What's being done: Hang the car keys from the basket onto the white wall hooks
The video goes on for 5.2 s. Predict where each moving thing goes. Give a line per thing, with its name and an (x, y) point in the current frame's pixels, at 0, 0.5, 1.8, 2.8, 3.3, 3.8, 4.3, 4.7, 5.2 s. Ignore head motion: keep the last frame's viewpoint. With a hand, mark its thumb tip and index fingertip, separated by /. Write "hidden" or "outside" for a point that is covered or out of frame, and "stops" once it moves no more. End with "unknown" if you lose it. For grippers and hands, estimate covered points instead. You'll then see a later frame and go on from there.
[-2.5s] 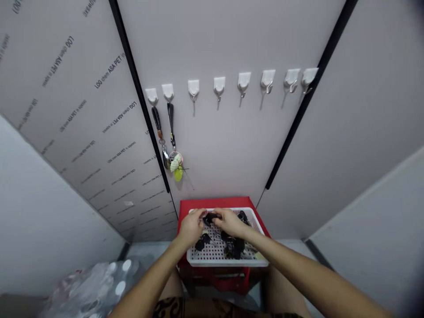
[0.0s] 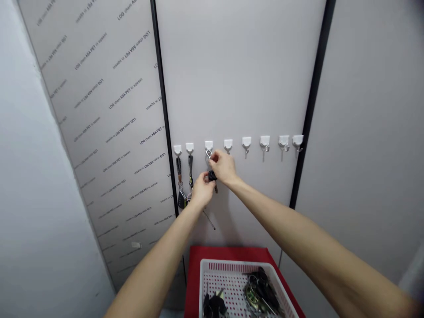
key bunch with brass ornament: (254, 299) (254, 299) (247, 288) (230, 170) (229, 177) stops
black car keys on a ring: hidden hidden hidden (260, 292) (260, 292) (259, 293) (250, 269) (254, 198) (245, 166)
left hand: (214, 183)/(212, 175) (225, 245)/(227, 232) (240, 275)/(240, 281) (231, 174)/(233, 162) (236, 223)/(238, 212) (249, 302)/(248, 296) (252, 280)/(253, 265) (255, 211)/(252, 195) (248, 177)/(246, 163)
right hand: (211, 161)/(210, 162) (243, 239)/(239, 238) (260, 283)/(253, 282) (231, 153)/(233, 155) (243, 201)/(239, 197) (267, 293)/(264, 294) (252, 261)/(253, 266) (259, 186)/(260, 188) (251, 154)/(250, 154)

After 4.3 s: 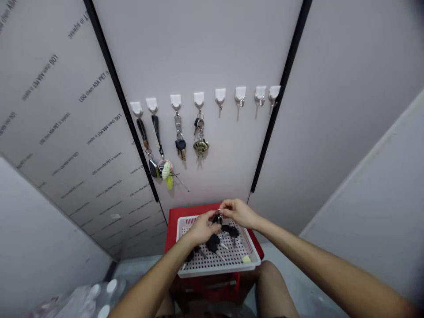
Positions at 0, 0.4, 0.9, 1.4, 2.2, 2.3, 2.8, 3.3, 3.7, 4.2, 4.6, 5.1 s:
black car keys on a ring: (217, 218) (224, 156) (217, 124) stops
splayed bunch of black car keys: (231, 231) (231, 231) (231, 231) (231, 231) (227, 234) (227, 235) (228, 203) (247, 120) (242, 119) stops
compact bunch of black car keys: (213, 243) (213, 243) (213, 243) (213, 243) (213, 243) (213, 243) (213, 243) (213, 243) (213, 243) (215, 252) (208, 249) (245, 221)
left hand: (219, 226)/(222, 215) (223, 169)/(222, 154) (218, 134)/(217, 120) (216, 224)/(219, 215) (211, 245)/(217, 239) (215, 239)/(218, 228) (232, 210)/(231, 201) (244, 135)/(243, 118) (235, 137)/(233, 121) (199, 244)/(203, 234) (199, 247)/(203, 249) (255, 224)/(241, 217)
right hand: (220, 212)/(220, 215) (228, 142)/(229, 145) (223, 108)/(221, 109) (229, 204)/(224, 203) (228, 228)/(227, 231) (229, 226)/(225, 226) (232, 196)/(231, 191) (250, 107)/(252, 105) (251, 106)/(248, 105) (215, 246)/(210, 239) (211, 251)/(208, 247) (233, 214)/(229, 211)

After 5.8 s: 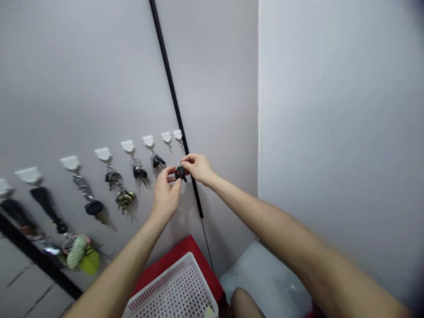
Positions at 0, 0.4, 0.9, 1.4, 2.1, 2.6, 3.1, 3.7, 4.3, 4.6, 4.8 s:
compact bunch of black car keys: (180, 172) (172, 156) (172, 160) stops
pair of black car keys: hidden hidden outside outside (157, 295) (136, 285) (154, 250) (181, 154) stops
black-headed keys: outside outside outside outside (138, 307) outside stops
left hand: (180, 181)/(177, 170) (167, 169)/(170, 159) (129, 298)/(139, 284) outside (139, 303)/(145, 300) (135, 276)/(134, 277) (149, 244)/(150, 238) (177, 180)/(176, 160) (142, 225)/(132, 207) (60, 238)/(19, 201) (63, 243)/(28, 206)
right hand: (181, 165)/(180, 165) (173, 147)/(170, 147) (164, 230)/(158, 228) outside (166, 291)/(163, 300) (145, 286)/(144, 274) (163, 240)/(163, 244) (181, 146)/(181, 147) (150, 215)/(151, 190) (93, 232)/(115, 175) (80, 241)/(104, 180)

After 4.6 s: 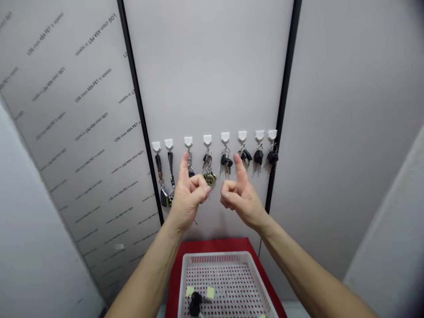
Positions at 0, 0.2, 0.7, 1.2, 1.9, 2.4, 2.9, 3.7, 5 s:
car key fob with black and brown strap: (162, 183) (162, 183) (161, 170) (149, 141) (209, 250) hidden hidden hidden hidden
keychain with neon green tag and black strap: (172, 193) (172, 193) (176, 200) (162, 178) (217, 269) (234, 262) stops
car keys with silver clip: (191, 168) (191, 168) (190, 174) (187, 151) (223, 255) hidden hidden hidden hidden
key bunch with brass ornament: (209, 170) (209, 170) (209, 170) (209, 170) (209, 170) (214, 168) (216, 191) hidden hidden
black car keys on a ring: (226, 161) (226, 161) (226, 161) (226, 161) (226, 161) (226, 158) (217, 175) hidden hidden
splayed bunch of black car keys: (245, 156) (245, 156) (245, 156) (245, 156) (245, 156) (245, 156) (245, 156) (247, 152) (244, 139)
compact bunch of black car keys: (258, 157) (258, 157) (258, 157) (258, 157) (258, 157) (258, 157) (258, 157) (262, 150) (247, 161)
left hand: (210, 187)/(187, 156) (209, 191)/(187, 161) (174, 180)/(156, 173) (153, 150)/(155, 158) (205, 238)/(207, 226) (210, 166)/(212, 168) (210, 188)/(212, 191) (244, 156)/(243, 160) (239, 129)/(241, 130)
right hand: (225, 192)/(238, 157) (217, 194)/(228, 158) (189, 176)/(192, 170) (188, 140)/(190, 149) (219, 216)/(213, 215) (231, 153)/(229, 155) (219, 170)/(218, 173) (266, 147)/(266, 141) (253, 153)/(246, 155)

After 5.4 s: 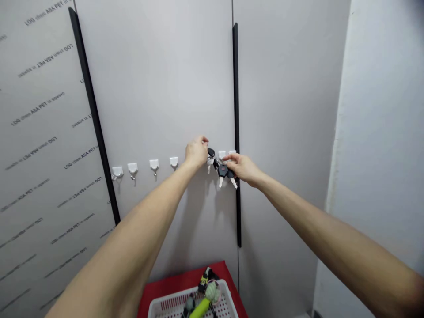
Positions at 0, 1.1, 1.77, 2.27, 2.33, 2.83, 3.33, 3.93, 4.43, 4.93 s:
splayed bunch of black car keys: (211, 155) (209, 170) (212, 181) (201, 176) (199, 176) (195, 238) outside hidden hidden hidden
compact bunch of black car keys: (225, 172) (218, 171) (218, 182) (209, 166) (208, 166) (203, 240) hidden hidden hidden hidden
pair of black car keys: (234, 176) (234, 176) hidden hidden hidden (235, 175) (240, 160) hidden hidden hidden
left hand: (207, 145)/(208, 145) (209, 163)/(209, 165) (221, 166)/(221, 169) (207, 167)/(208, 172) (206, 165)/(207, 170) (197, 234)/(192, 249) outside (168, 283)/(168, 297) (159, 219)/(165, 251) (190, 266)/(190, 285)
right hand: (224, 167)/(219, 163) (217, 168)/(220, 167) (214, 175)/(218, 174) (207, 164)/(207, 166) (206, 164)/(206, 166) (234, 170)/(238, 166) (242, 152)/(242, 157) (199, 268)/(204, 284) (196, 213)/(194, 247) (195, 261)/(205, 277)

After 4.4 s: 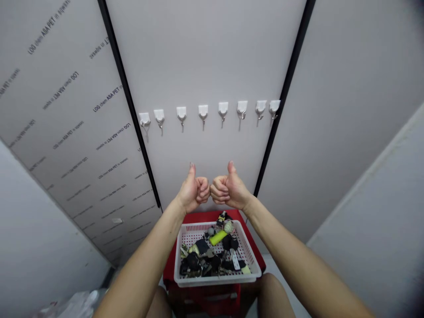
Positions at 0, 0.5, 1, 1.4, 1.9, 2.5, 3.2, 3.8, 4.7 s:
keychain with neon green tag and black strap: (223, 231) (223, 231) (222, 231) (216, 230) (208, 216) (178, 185) (157, 171) (157, 181) (156, 179)
left hand: (193, 164)/(201, 190) (216, 206)/(216, 219) (214, 228)/(217, 220) (215, 217)/(214, 217) (207, 189)/(208, 186) (162, 145)/(160, 141) (142, 131)/(141, 133) (147, 138)/(146, 142) (193, 214)/(193, 211)
right hand: (230, 162)/(228, 190) (220, 204)/(228, 215) (226, 220)/(226, 223) (217, 220)/(215, 217) (209, 193)/(205, 194) (166, 158)/(168, 154) (145, 145)/(149, 145) (149, 151)/(153, 151) (205, 222)/(203, 221)

